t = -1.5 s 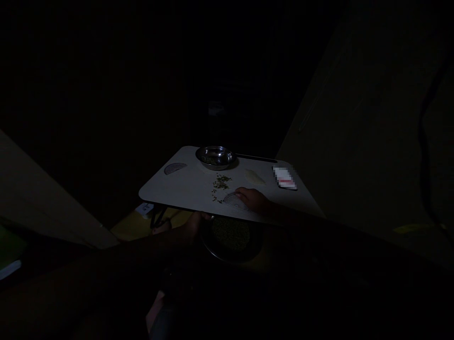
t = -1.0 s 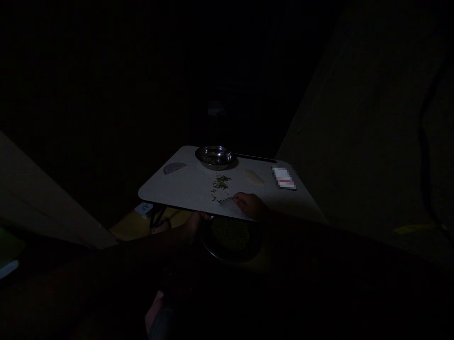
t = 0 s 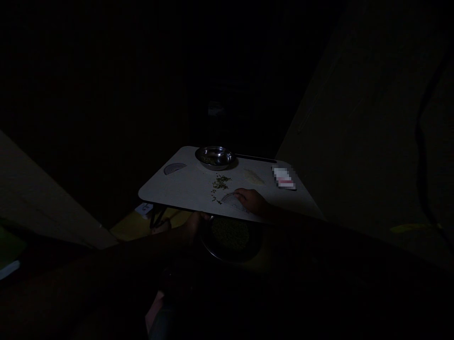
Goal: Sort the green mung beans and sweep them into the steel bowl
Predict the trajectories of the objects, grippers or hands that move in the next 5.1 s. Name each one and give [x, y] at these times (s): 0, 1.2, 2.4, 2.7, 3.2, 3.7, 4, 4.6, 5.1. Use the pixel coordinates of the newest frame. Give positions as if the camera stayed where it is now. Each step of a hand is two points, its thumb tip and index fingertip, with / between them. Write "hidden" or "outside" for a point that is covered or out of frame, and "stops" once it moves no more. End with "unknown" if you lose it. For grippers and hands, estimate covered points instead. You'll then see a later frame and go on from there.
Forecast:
clear plastic protractor: [232, 200] [229, 201] [229, 200] [225, 198] [227, 199] [218, 197] [222, 206] [235, 207] [226, 203]
right hand: [236, 196]/[233, 195] [234, 196]/[230, 194] [234, 195]/[230, 193] [228, 193]/[225, 192] [232, 194]/[229, 193] [221, 193]/[217, 191] [222, 201]/[217, 200] [239, 203]/[237, 204] [231, 199]/[230, 200]

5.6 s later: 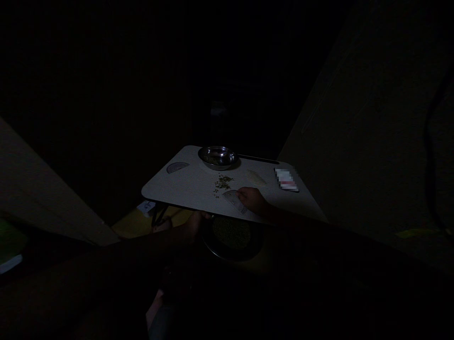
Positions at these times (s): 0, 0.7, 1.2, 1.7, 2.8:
clear plastic protractor: [235, 199] [229, 197] [227, 207] [228, 201] [223, 198]
right hand: [238, 194]/[236, 195] [231, 193]/[229, 193] [229, 202]/[225, 202] [231, 197]/[229, 199] [225, 194]/[222, 193]

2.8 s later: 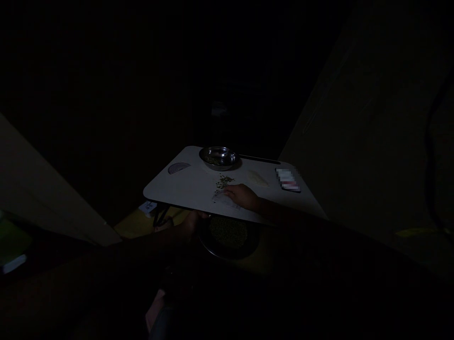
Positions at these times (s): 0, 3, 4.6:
clear plastic protractor: [223, 198] [239, 192] [240, 193]
right hand: [225, 194]/[223, 193] [240, 188]/[239, 190] [242, 189]/[242, 190]

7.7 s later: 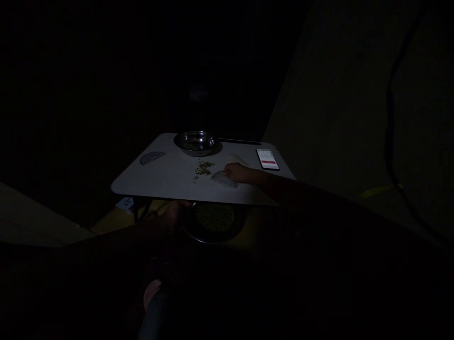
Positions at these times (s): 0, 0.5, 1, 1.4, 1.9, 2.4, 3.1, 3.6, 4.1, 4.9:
clear plastic protractor: [223, 178] [224, 178] [225, 178] [227, 176] [230, 169] [218, 166] [195, 171] [197, 183] [214, 175] [209, 182]
pile of green mung beans: [204, 169] [204, 169] [204, 169] [204, 169] [204, 169] [204, 169] [192, 177] [191, 176] stops
right hand: [224, 174]/[225, 175] [225, 173]/[227, 177] [227, 174]/[228, 177] [229, 172]/[230, 175] [232, 165]/[233, 167] [219, 161]/[222, 163] [197, 162]/[198, 165] [196, 177]/[197, 181] [215, 168]/[215, 172] [208, 174]/[209, 177]

